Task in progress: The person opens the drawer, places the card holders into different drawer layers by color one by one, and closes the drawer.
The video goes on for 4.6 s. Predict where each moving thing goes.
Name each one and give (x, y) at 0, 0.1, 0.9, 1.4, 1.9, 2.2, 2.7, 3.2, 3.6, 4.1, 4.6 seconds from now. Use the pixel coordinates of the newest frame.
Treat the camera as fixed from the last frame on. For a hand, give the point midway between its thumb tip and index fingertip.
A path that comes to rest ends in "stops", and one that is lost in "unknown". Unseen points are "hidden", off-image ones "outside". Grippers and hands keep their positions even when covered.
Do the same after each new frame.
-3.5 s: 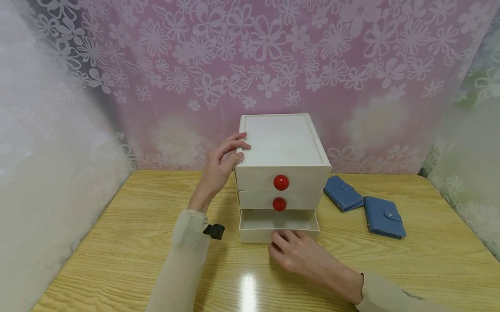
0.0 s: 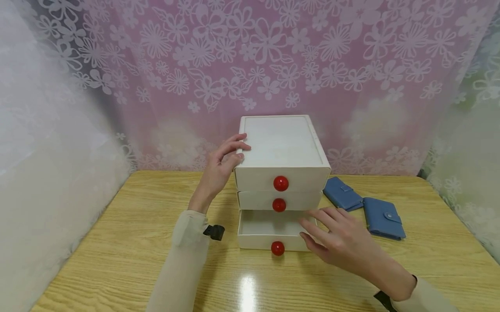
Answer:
right hand: (306, 228) (309, 227) (331, 219) (345, 217) (354, 215) (357, 215) (361, 213) (364, 219) (369, 221) (371, 221) (375, 224)

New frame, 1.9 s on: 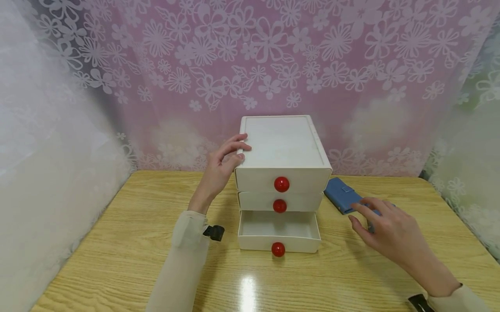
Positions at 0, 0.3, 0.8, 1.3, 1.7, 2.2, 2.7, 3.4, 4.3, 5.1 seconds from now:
blue card holder: (380, 217) (380, 217) (380, 217) (383, 216) (386, 219) (386, 216) (384, 211) (390, 211) (384, 206) (373, 209)
right hand: (355, 214) (359, 214) (362, 212) (365, 217) (370, 220) (372, 220) (376, 223) (399, 217) (395, 214) (390, 220)

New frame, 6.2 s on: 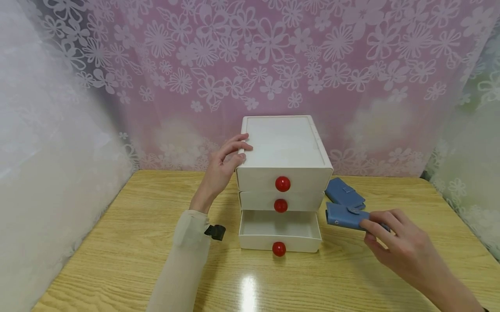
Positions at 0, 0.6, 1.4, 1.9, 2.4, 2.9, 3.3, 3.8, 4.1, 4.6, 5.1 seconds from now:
blue card holder: (355, 218) (349, 221) (331, 225) (319, 226) (309, 225) (300, 223) (295, 222) (290, 223) (288, 223) (289, 224) (285, 225)
right hand: (368, 231) (363, 233) (343, 237) (332, 237) (322, 234) (313, 233) (308, 231) (304, 229) (302, 228) (304, 227) (308, 227)

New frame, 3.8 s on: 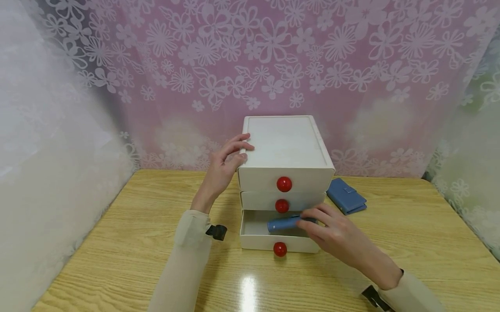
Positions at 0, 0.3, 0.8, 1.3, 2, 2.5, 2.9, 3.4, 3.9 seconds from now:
right hand: (305, 229) (303, 228) (306, 227) (310, 227) (321, 226) (333, 223) (339, 218) (345, 212) (347, 209)

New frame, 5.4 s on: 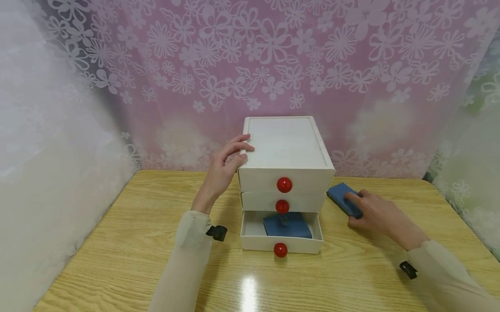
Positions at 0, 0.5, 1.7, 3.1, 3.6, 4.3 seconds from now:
blue card holder: (347, 200) (349, 203) (359, 202) (370, 204) (366, 207) (363, 210)
right hand: (350, 208) (353, 209) (359, 201) (369, 211) (373, 213) (376, 219)

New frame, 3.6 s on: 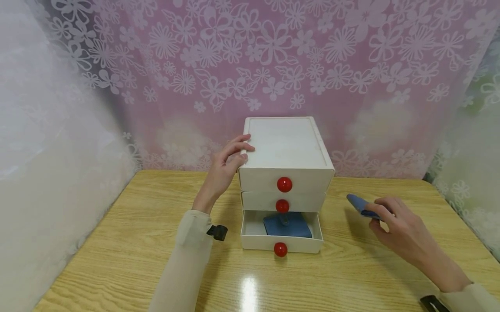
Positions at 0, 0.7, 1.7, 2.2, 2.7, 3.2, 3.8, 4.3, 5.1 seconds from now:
blue card holder: (366, 207) (362, 209) (365, 212) (361, 215) (358, 221) (351, 224) (336, 226) (320, 227) (307, 226)
right hand: (372, 213) (376, 219) (380, 225) (378, 232) (376, 237) (369, 241) (352, 243) (337, 244) (326, 243)

